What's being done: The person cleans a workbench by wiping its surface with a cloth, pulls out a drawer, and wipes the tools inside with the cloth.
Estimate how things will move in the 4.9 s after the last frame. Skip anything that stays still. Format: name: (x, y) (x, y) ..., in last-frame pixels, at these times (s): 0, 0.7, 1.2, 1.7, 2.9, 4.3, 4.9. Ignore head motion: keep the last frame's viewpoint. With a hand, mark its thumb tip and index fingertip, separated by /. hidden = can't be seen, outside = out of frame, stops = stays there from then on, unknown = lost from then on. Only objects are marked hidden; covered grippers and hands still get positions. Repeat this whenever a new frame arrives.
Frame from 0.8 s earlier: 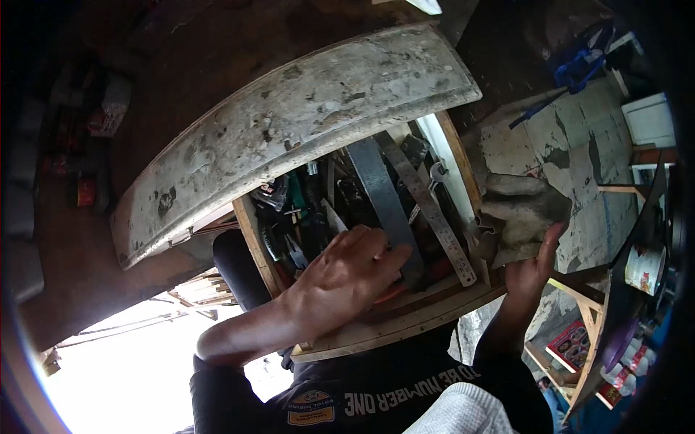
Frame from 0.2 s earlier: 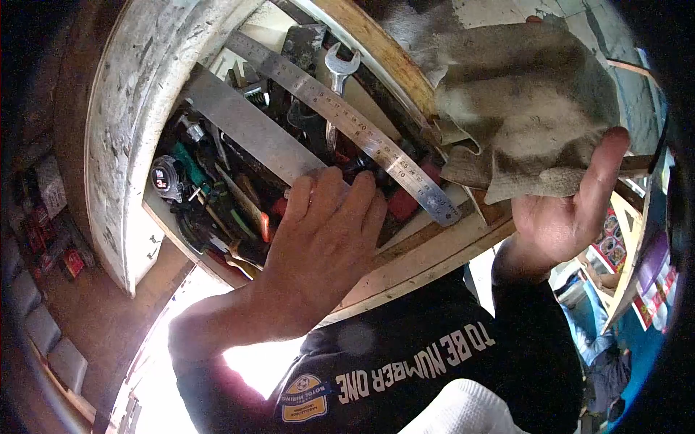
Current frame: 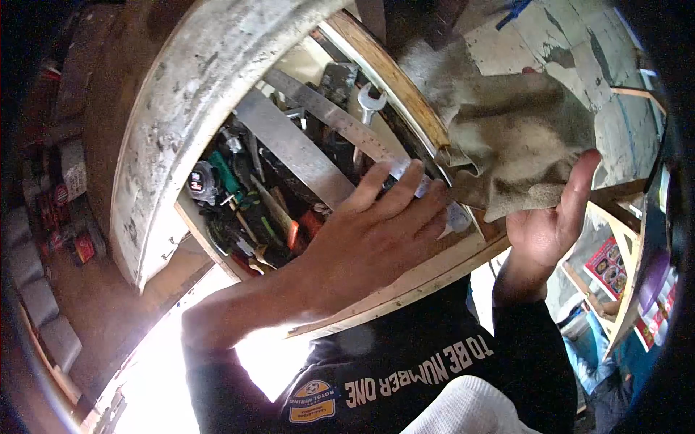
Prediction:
dirty grey-beige cloth: (516, 143) (485, 266) (384, 349) (356, 305) (332, 231) (396, 263) (391, 243)
narrow steel ruler: (364, 139) (284, 313) hidden hidden (217, 388) (191, 387) (151, 397)
left hand: (412, 241)/(427, 205) (325, 391)/(316, 407) outside outside/(197, 429) outside outside outside
right hand: (594, 163)/(552, 108) (447, 419)/(445, 339) (249, 427)/(214, 412) (236, 407)/(214, 409) (391, 372)/(311, 351) unknown

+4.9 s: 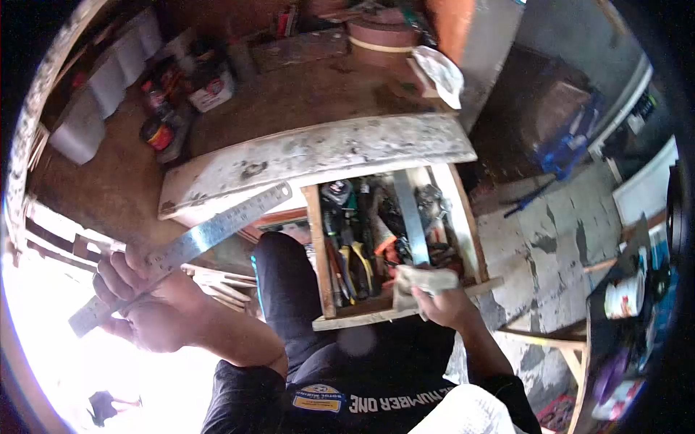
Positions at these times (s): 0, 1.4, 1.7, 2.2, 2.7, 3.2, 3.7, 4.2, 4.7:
dirty grey-beige cloth: (421, 286) (448, 277) (493, 243) (519, 252) (414, 253) stops
narrow steel ruler: (182, 251) (231, 150) stops
left hand: (105, 306)/(121, 287) (241, 197)/(227, 179) (337, 252)/(330, 238) (431, 277)/(444, 261) (422, 285)/(422, 243) (437, 396)/(444, 386) (426, 352)/(437, 329) (436, 332)/(445, 316) (442, 330)/(447, 319)
right hand: (416, 289)/(410, 276) (445, 274)/(440, 262) (529, 240)/(504, 220) (555, 261)/(540, 240) (488, 282)/(497, 251) (439, 372)/(439, 369) (436, 374)/(439, 373) (438, 374)/(443, 369) (441, 361)/(440, 360)

